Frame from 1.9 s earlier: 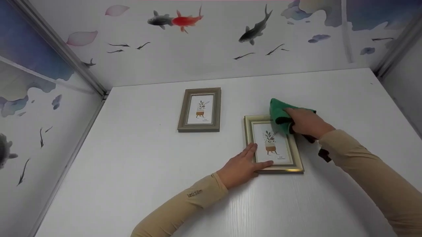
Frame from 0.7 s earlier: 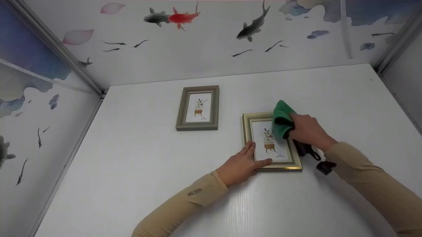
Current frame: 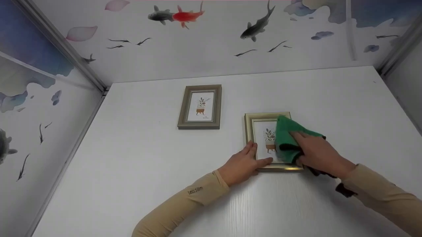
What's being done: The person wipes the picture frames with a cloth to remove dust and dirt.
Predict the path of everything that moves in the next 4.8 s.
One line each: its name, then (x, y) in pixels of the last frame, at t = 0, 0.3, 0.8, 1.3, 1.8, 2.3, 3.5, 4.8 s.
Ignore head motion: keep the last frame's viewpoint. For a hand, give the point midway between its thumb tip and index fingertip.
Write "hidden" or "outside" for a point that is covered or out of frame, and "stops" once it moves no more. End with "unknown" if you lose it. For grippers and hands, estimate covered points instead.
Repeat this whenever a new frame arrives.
green cleaning cloth with black trim: (295, 140) (303, 154) (295, 134) (296, 137) (298, 154) (289, 129) (290, 131) (264, 140)
right hand: (298, 144) (306, 164) (296, 140) (297, 146) (296, 163) (284, 136) (284, 142) (268, 149)

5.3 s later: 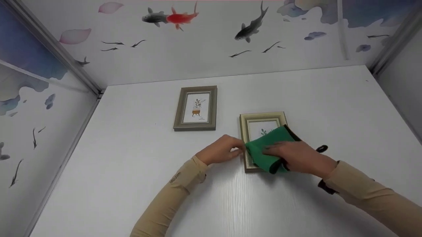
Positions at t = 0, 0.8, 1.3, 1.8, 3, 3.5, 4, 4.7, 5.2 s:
green cleaning cloth with black trim: (274, 149) (262, 158) (280, 161) (265, 166) (296, 170) (268, 186) (303, 164) (260, 163) (244, 138)
left hand: (247, 152) (248, 125) (248, 126) (248, 125) (241, 123) (242, 123) (242, 123) (237, 119) (237, 119)
right hand: (276, 156) (267, 165) (276, 170) (273, 173) (290, 173) (273, 188) (305, 170) (266, 167) (247, 142)

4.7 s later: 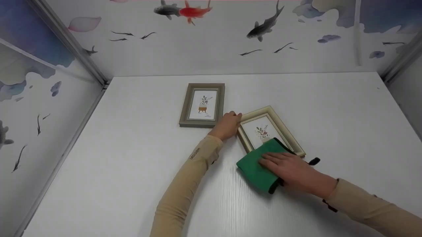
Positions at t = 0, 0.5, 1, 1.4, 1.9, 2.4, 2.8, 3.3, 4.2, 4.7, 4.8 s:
green cleaning cloth with black trim: (265, 165) (250, 138) (263, 163) (252, 147) (253, 149) (258, 163) (251, 143) (261, 168) (257, 138) (257, 129) (259, 124)
gold picture frame: (266, 138) (265, 139) (266, 139) (265, 141) (266, 141) (265, 141) (266, 141) (266, 141) (266, 141) (269, 146) (272, 148)
left hand: (244, 119) (243, 119) (245, 120) (244, 119) (244, 121) (244, 121) (245, 122) (244, 121) (264, 171) (265, 177) (266, 180)
right hand: (271, 169) (253, 142) (270, 168) (249, 155) (240, 164) (245, 176) (237, 162) (254, 179) (260, 147) (256, 137) (256, 132)

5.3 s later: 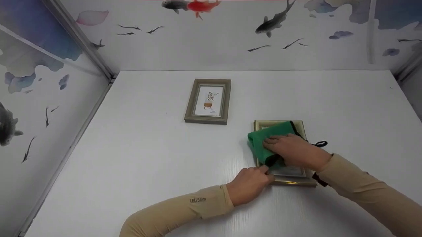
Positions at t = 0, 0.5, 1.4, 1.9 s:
green cleaning cloth with black trim: (275, 142) (273, 119) (265, 124) (296, 111)
left hand: (271, 181) (270, 180) (271, 180) (269, 171)
right hand: (275, 150) (269, 123) (262, 134) (296, 116)

